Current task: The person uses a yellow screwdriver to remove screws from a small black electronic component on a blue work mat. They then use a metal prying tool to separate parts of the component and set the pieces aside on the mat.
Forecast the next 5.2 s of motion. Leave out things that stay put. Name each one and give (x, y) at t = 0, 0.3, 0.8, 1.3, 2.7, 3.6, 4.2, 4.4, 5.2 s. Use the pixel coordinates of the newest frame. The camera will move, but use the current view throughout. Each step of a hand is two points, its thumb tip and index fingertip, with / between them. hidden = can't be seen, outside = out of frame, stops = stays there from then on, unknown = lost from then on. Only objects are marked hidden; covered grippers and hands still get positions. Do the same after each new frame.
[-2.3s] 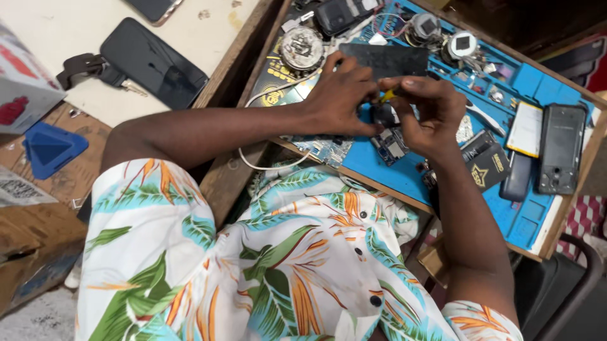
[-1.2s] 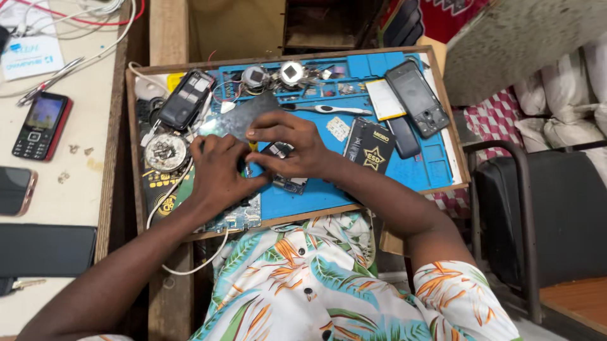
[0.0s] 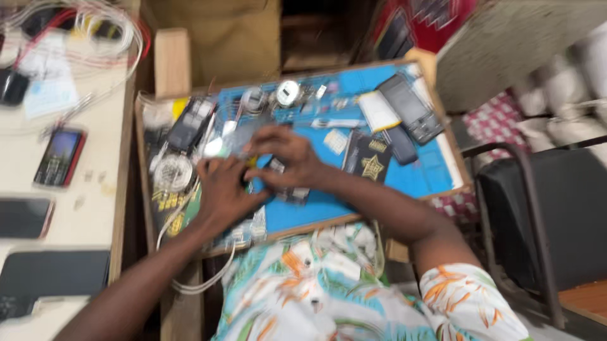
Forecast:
yellow screwdriver: (252, 162) (250, 159) (248, 161) (244, 163) (258, 154) (257, 157) (258, 151) (262, 151) (264, 156)
small black electronic component: (255, 177) (256, 175) (262, 175) (259, 176) (266, 174) (266, 176) (266, 171) (271, 171) (271, 174)
green-handled screwdriver: (242, 184) (242, 184) (242, 184) (242, 184) (242, 184) (238, 178) (234, 175) (231, 175) (216, 177)
left hand: (268, 193)/(253, 171) (268, 190)/(253, 167) (266, 188)/(249, 166) (266, 190)/(245, 174) (286, 229)/(277, 223) (270, 205)/(257, 196) (241, 234)/(244, 205) (236, 228)/(237, 204) (213, 188)/(208, 175)
right hand: (253, 169)/(247, 149) (258, 166)/(247, 152) (253, 161)/(245, 149) (251, 162)/(242, 151) (259, 167)/(258, 145) stops

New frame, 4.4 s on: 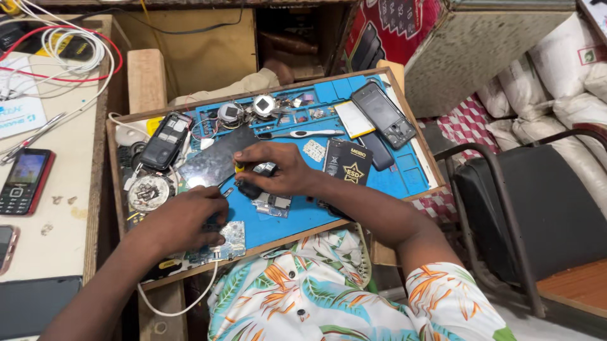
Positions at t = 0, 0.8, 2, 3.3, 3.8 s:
yellow screwdriver: (239, 169) (241, 173) (235, 174) (227, 172) (226, 165)
green-handled screwdriver: (208, 195) (193, 198) hidden (174, 198) (174, 198)
left hand: (216, 249)/(217, 224) (191, 209)/(186, 196) (242, 204)/(231, 160) (256, 208)/(238, 148) (251, 201)/(229, 153)
right hand: (241, 182)/(237, 160) (241, 185)/(238, 162) (236, 185)/(231, 163) (229, 185)/(218, 156) (233, 174)/(219, 148)

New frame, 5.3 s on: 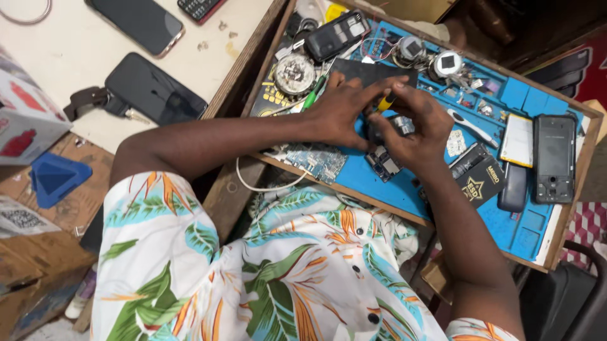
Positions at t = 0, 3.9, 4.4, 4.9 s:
left hand: (366, 148)/(402, 78) (374, 149)/(371, 116) (371, 147)/(375, 114) (373, 148)/(379, 109)

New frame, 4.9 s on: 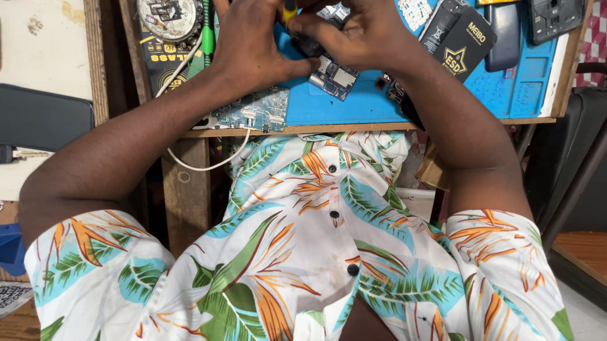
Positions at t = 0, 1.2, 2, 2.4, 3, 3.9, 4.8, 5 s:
yellow screwdriver: (289, 13) hidden hidden (295, 19) (317, 1) outside outside (288, 4)
small black electronic component: (307, 45) hidden hidden hidden hidden (320, 26) (307, 41) (306, 41)
right hand: (295, 24)/(292, 10) (296, 43)/(280, 20) (307, 49)/(301, 29) (294, 51)/(289, 26) (308, 21)/outside (306, 13)/outside (291, 12)/outside (293, 16)/outside

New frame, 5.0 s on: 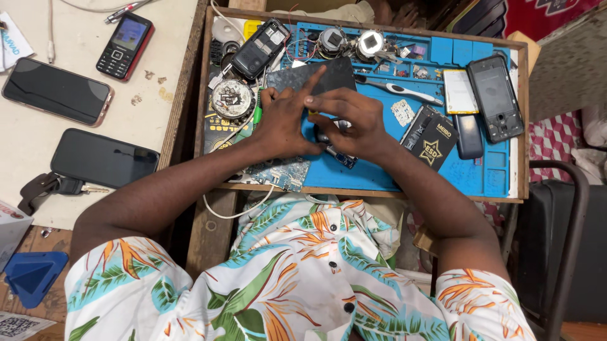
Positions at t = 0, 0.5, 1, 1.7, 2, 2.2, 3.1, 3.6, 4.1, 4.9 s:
yellow screwdriver: (312, 112) (314, 108) (320, 106) (314, 112) (319, 106) (316, 110) (321, 106) (326, 102) (328, 104) (327, 111)
left hand: (320, 150)/(320, 67) (317, 150)/(322, 68) (320, 152)/(325, 70) (320, 153)/(326, 71) (320, 153)/(327, 74) (318, 153)/(329, 73) (321, 153)/(330, 74) (320, 154)/(332, 79) stops
right hand: (314, 119)/(308, 99) (315, 122)/(307, 100) (321, 118)/(317, 94) (316, 123)/(312, 98) (318, 119)/(316, 95) (319, 121)/(314, 99) (325, 120)/(318, 97) (329, 116)/(326, 87) (326, 118)/(326, 92) (328, 123)/(327, 102)

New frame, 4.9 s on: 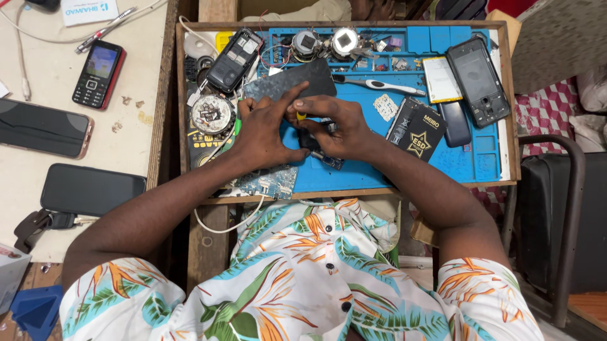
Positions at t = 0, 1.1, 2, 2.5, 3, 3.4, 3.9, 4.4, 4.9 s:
right hand: (305, 126)/(298, 107) (308, 137)/(297, 119) (301, 121)/(303, 101) (294, 122)/(295, 100) (297, 126)/(304, 101) (298, 129)/(293, 116) (303, 126)/(291, 109) (300, 125)/(291, 107) (296, 121)/(289, 98)

